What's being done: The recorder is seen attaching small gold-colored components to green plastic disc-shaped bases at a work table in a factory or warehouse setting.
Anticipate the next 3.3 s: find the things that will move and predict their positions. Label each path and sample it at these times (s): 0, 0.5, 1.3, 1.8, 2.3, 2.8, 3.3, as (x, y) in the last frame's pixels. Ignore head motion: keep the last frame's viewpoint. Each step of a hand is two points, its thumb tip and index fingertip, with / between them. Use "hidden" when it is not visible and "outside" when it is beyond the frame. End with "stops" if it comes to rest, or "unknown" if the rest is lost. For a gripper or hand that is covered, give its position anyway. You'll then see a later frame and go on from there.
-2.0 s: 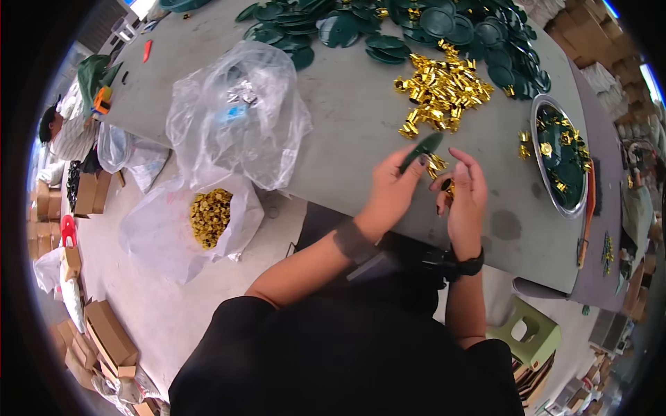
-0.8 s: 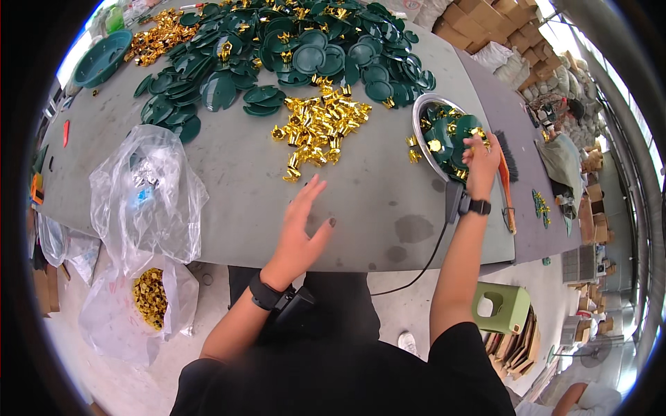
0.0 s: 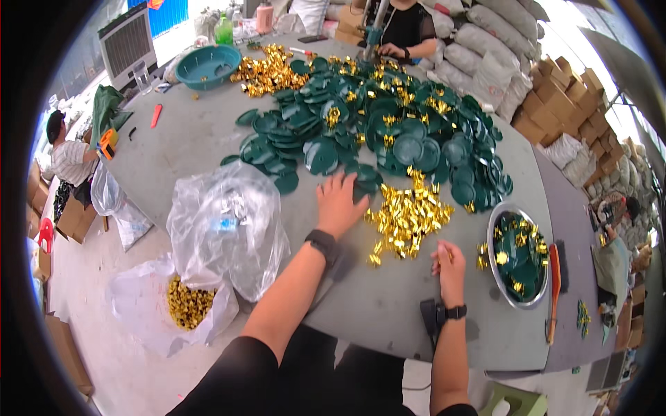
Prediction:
small gold component: (486, 254) (448, 251) (435, 251) (436, 255) (495, 247) hidden hidden
green plastic disc: (361, 173) (365, 161) (426, 237) (432, 246) (486, 237) hidden hidden
left hand: (365, 198)/(351, 170) (362, 175)/(351, 161) (420, 244)/(420, 229) (420, 264)/(430, 240) (417, 248)/(426, 223) (378, 202)/(378, 191) (229, 157)/(229, 118)
right hand: (438, 245)/(439, 240) (439, 242)/(439, 241) (424, 255)/(439, 241) (424, 261)/(435, 245) (487, 246)/(493, 242) (527, 214)/(531, 208) (416, 235)/(434, 214)

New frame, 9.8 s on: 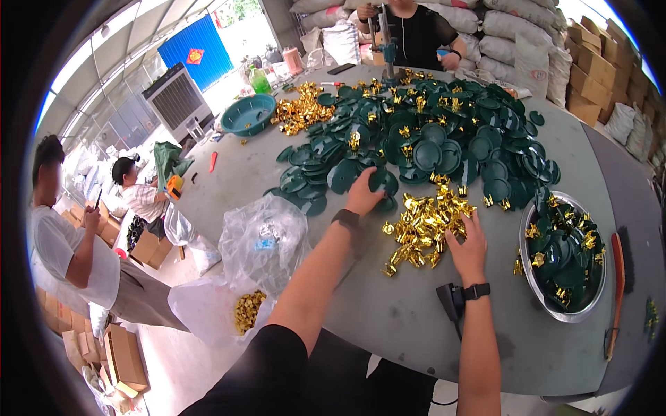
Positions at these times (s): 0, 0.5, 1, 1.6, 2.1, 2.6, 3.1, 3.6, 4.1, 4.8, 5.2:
green plastic disc: (383, 182) (350, 206) (357, 221) (375, 230) (389, 243) (397, 247) (442, 245) (581, 243) hidden hidden hidden
small gold component: hidden (466, 235) (471, 235) (390, 229) (408, 253) (412, 253) (451, 253) (590, 234) hidden hidden hidden
left hand: (383, 191)/(375, 168) (344, 208)/(351, 204) (350, 222)/(366, 205) (368, 225)/(389, 222) (393, 251)/(385, 255) (399, 255)/(390, 259) (383, 240)/(388, 243) (352, 219)/(356, 221) (347, 218)/(351, 218) (388, 207)/(379, 194) (407, 216)/(392, 203)
right hand: (448, 235)/(464, 215) (453, 238)/(471, 226) (468, 246)/(474, 228) (389, 256)/(388, 234) (400, 264)/(403, 251) (404, 262)/(409, 252) (444, 256)/(455, 246) (590, 237)/(601, 231) (578, 219)/(585, 201) (417, 220)/(422, 196) (421, 194)/(422, 177)

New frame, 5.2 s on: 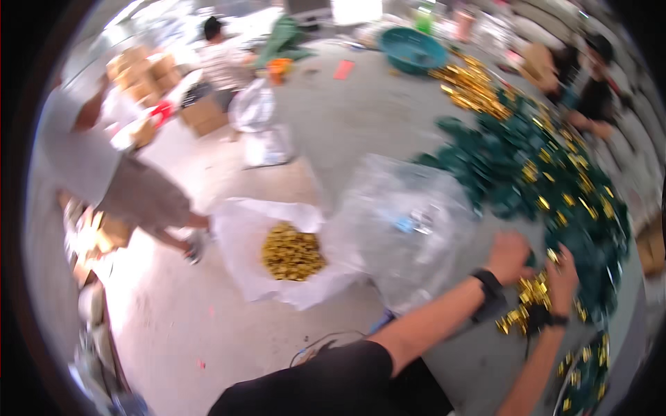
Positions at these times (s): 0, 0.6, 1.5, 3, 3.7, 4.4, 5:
green plastic disc: (529, 258) (535, 257) (547, 256) hidden hidden hidden hidden
small gold component: (553, 255) (544, 266) (547, 268) hidden hidden hidden hidden
green plastic disc: (511, 203) (511, 203) (511, 203) (515, 200) (566, 282) (583, 364) (581, 376)
small gold component: hidden hidden hidden (540, 252) (562, 298) (568, 361) (560, 381)
left hand: (528, 273)/(524, 251) (544, 247)/(550, 239) (546, 260)/(555, 244) (512, 214)/(509, 183) (550, 297)/(569, 264) (548, 365)/(584, 350) (539, 383)/(573, 378)
right hand: (548, 263)/(557, 248) (537, 270)/(549, 257) (541, 275)/(548, 264) (535, 260)/(542, 247) (556, 309)/(573, 298) (549, 365)/(576, 356) (543, 379)/(564, 378)

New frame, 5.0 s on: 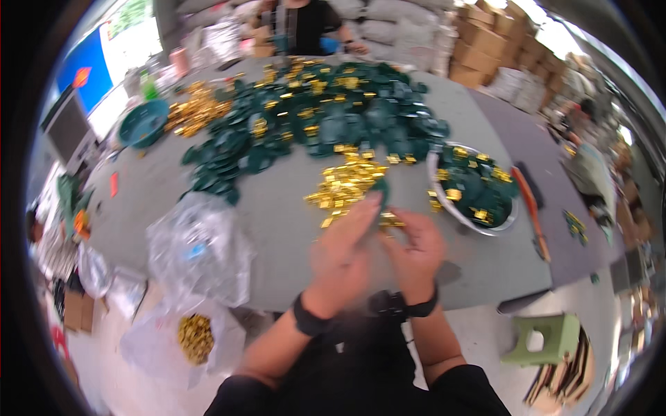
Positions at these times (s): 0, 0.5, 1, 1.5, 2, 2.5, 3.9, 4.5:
green plastic disc: (378, 200) (422, 203) (464, 168) hidden hidden hidden hidden hidden
small gold component: (391, 219) (433, 204) (480, 157) hidden hidden hidden hidden hidden
stack of green discs: hidden hidden (252, 160) (252, 160) (252, 160) (249, 159) (272, 169) (296, 170)
left hand: (357, 244)/(375, 209) (359, 253)/(357, 211) (317, 225)/(300, 199) (298, 191)/(288, 178) (285, 184)/(273, 176) (283, 189)/(272, 178) (280, 180)/(281, 174) (289, 179)/(294, 179)
right hand: (372, 235)/(389, 214) (431, 214)/(436, 204) (477, 160)/(482, 150) (337, 209)/(336, 176) (285, 168)/(273, 134) (266, 174)/(269, 136) (285, 169)/(279, 145) (316, 160)/(312, 155)

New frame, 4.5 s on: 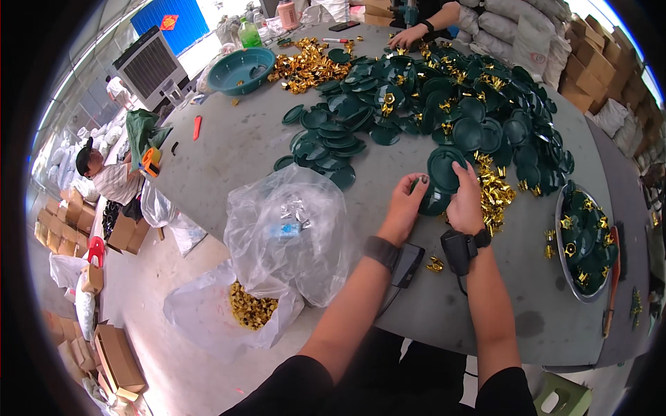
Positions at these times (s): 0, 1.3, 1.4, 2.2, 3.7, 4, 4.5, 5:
stack of green discs: (442, 177) (399, 195) (397, 197) (416, 196) (399, 196) (397, 196) (404, 200) (410, 204)
small gold component: hidden hidden hidden hidden (449, 210) (443, 209) (436, 191) (444, 196)
left hand: (421, 176)/(425, 177) (376, 177)/(389, 175) (379, 177)/(392, 176) (406, 180)/(427, 163) (394, 179)/(397, 166) (399, 179)/(403, 165) (412, 188)/(422, 169) (430, 201)/(437, 179)
right hand: (457, 165)/(452, 157) (397, 199)/(400, 173) (394, 205)/(397, 176) (442, 184)/(431, 177) (447, 220)/(452, 199) (443, 222)/(443, 205) (428, 206)/(438, 189) (447, 211)/(458, 211)

